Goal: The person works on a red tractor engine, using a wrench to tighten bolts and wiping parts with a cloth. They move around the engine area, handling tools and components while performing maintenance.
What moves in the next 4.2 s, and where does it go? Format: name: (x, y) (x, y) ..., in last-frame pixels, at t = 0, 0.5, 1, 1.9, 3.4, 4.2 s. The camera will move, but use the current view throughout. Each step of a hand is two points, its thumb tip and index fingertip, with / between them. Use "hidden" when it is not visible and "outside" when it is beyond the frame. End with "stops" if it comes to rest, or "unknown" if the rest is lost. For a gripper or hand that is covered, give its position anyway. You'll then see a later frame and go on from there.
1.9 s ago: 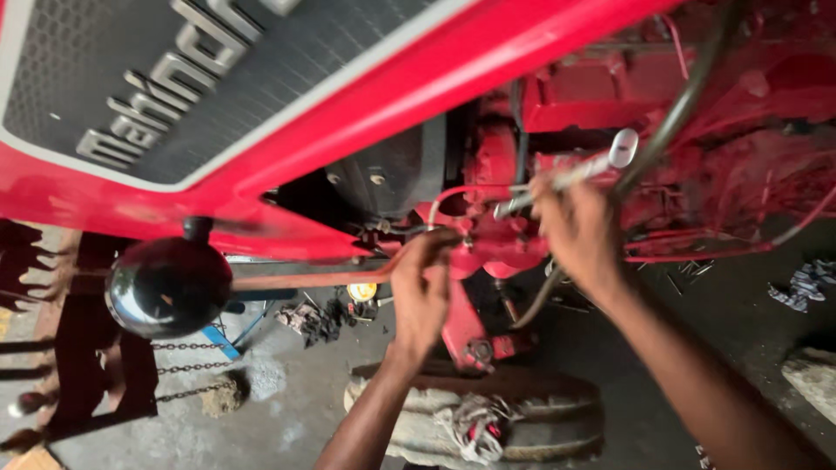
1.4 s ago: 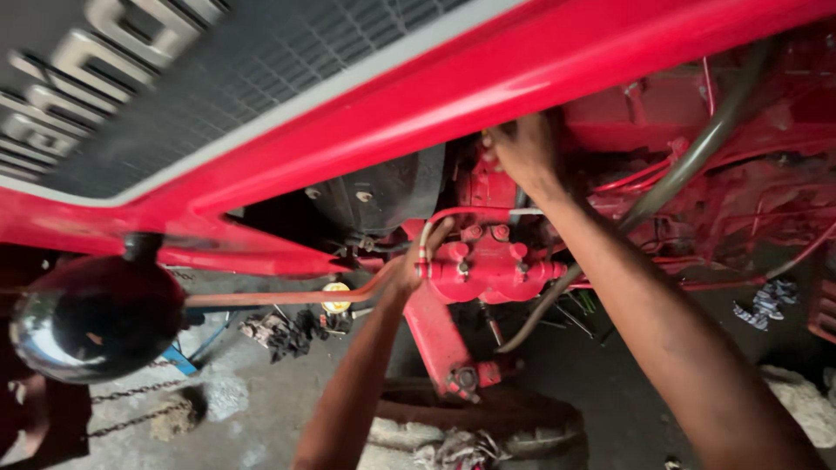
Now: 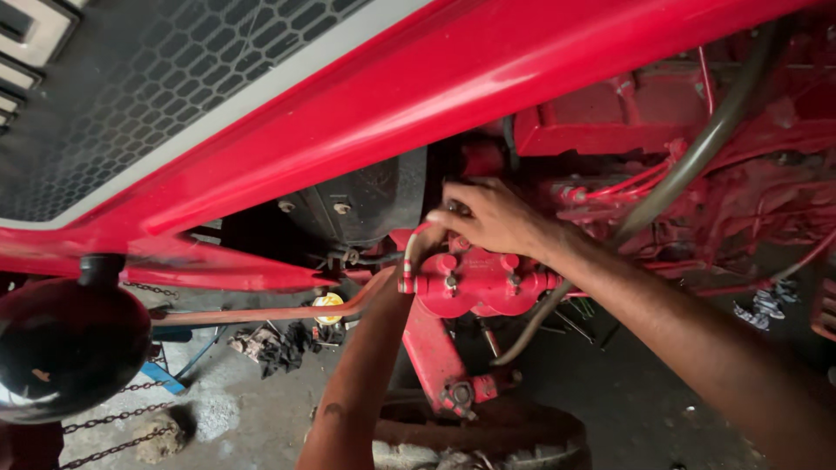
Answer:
left hand: (468, 201)/(481, 203) (464, 197)/(470, 189) (464, 189)/(466, 184) (463, 188)/(471, 181) (466, 194)/(474, 186) (466, 194)/(479, 203)
right hand: (442, 209)/(457, 202) (451, 126)/(450, 123) (454, 93)/(461, 70) (460, 198)/(471, 201) (479, 169)/(479, 161) (453, 184)/(470, 189)

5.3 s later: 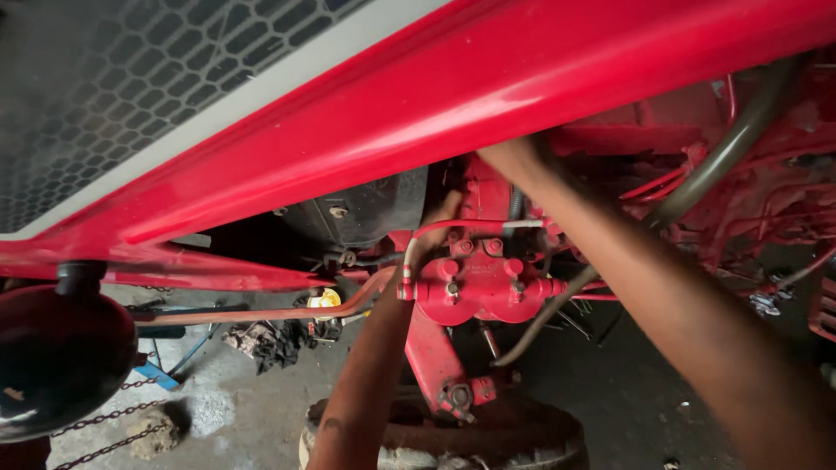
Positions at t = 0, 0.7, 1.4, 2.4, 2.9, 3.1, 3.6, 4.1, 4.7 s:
left hand: (461, 186)/(454, 155) (454, 188)/(451, 157) (456, 188)/(457, 162) (459, 189)/(459, 167) (452, 181)/(457, 172) (451, 176)/(460, 168) (454, 180)/(475, 187) (451, 180)/(461, 180) (460, 194)/(476, 193)
right hand: (457, 108)/(456, 90) (438, 93)/(435, 75) (445, 98)/(447, 77) (443, 85)/(444, 69) (433, 79)/(432, 49) (458, 90)/(459, 74) (444, 177)/(457, 160) (437, 103)/(436, 93) (442, 209)/(455, 202)

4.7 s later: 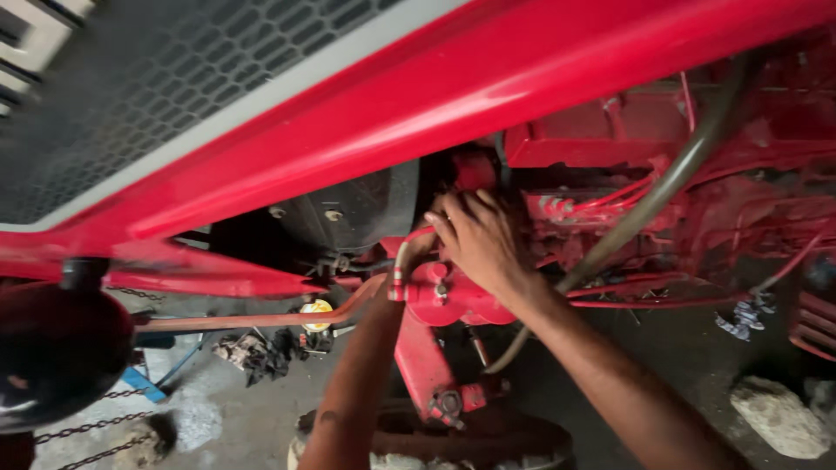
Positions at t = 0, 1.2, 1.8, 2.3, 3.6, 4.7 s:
left hand: (452, 207)/(468, 206) (456, 200)/(469, 197) (449, 190)/(452, 173) (452, 193)/(462, 181) (452, 189)/(450, 167) (450, 192)/(453, 176)
right hand: (433, 218)/(446, 212) (435, 193)/(438, 194) (425, 118)/(427, 102) (443, 143)/(456, 124) (423, 103)/(423, 92) (438, 79)/(447, 60)

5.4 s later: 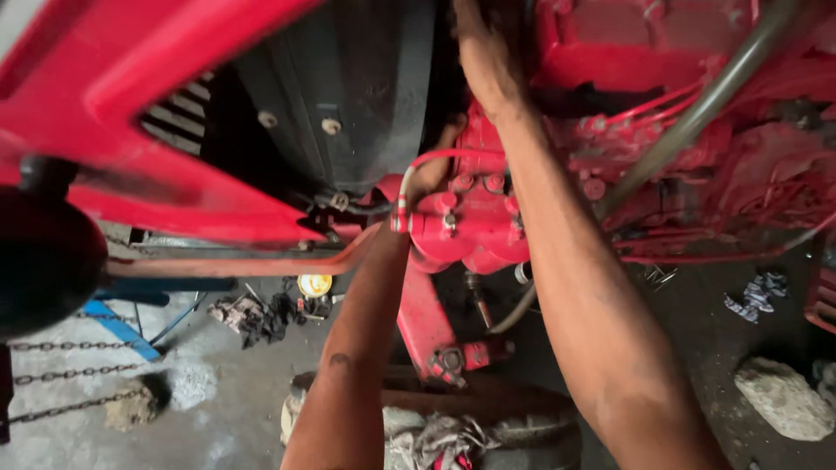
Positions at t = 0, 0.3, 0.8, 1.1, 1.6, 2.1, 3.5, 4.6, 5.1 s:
left hand: (462, 119)/(472, 113) (459, 118)/(465, 109) (460, 121)/(471, 110) (465, 122)/(471, 109) (459, 112)/(463, 99) (452, 122)/(460, 132) (447, 145)/(455, 161) (446, 161)/(457, 179) (437, 185)/(444, 181)
right hand: outside/(460, 25) outside/(451, 41) (447, 21)/(446, 20) (457, 60)/(460, 42) (440, 3)/outside outside outside/(450, 9) (444, 59)/(440, 55) (494, 32)/(486, 41)

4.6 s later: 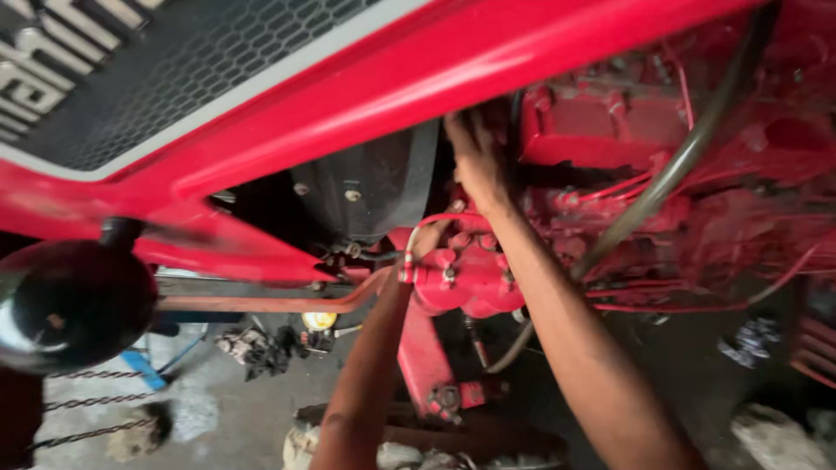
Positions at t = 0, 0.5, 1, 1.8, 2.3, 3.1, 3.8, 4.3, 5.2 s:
silver L-shaped socket wrench: hidden hidden hidden (454, 187) (455, 187) (457, 186) (461, 157) (453, 179) hidden
left hand: (456, 210)/(465, 225) (446, 227)/(453, 224) (441, 218)/(447, 216) (449, 220)/(449, 215) (450, 230)/(447, 215) (447, 223)/(449, 219) (445, 218)/(450, 215) stops
right hand: (459, 131)/(455, 125) (502, 111)/(495, 117) (463, 149)/(464, 136) (456, 190)/(458, 180) (450, 127)/(448, 99) (465, 197)/(462, 185) (467, 164)/(458, 138) (459, 187)/(460, 180) (463, 130)/(458, 122)

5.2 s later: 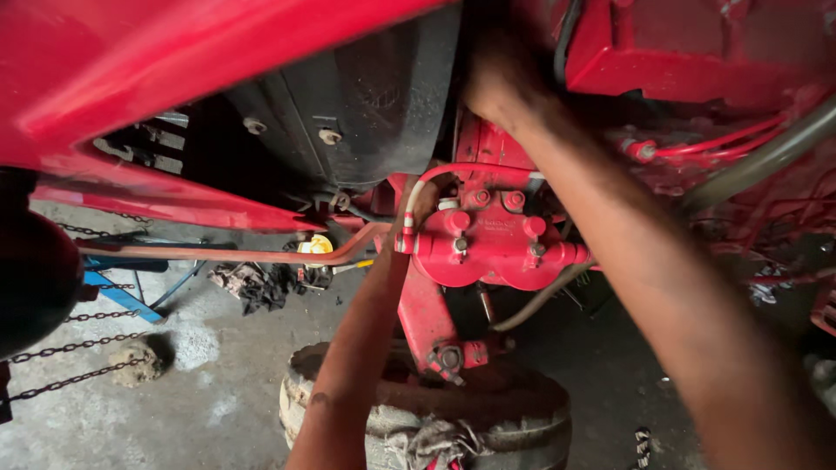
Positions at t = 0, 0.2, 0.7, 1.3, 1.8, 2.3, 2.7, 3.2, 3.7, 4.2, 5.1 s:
right hand: (469, 69)/(462, 58) (483, 111)/(484, 102) (472, 91)/(474, 80) (467, 82)/(463, 71) (472, 82)/(476, 58) (475, 125)/(487, 116) (470, 74)/(462, 61) (470, 88)/(466, 55) (463, 61)/(458, 22) (460, 125)/(456, 124) (448, 62)/(445, 33)

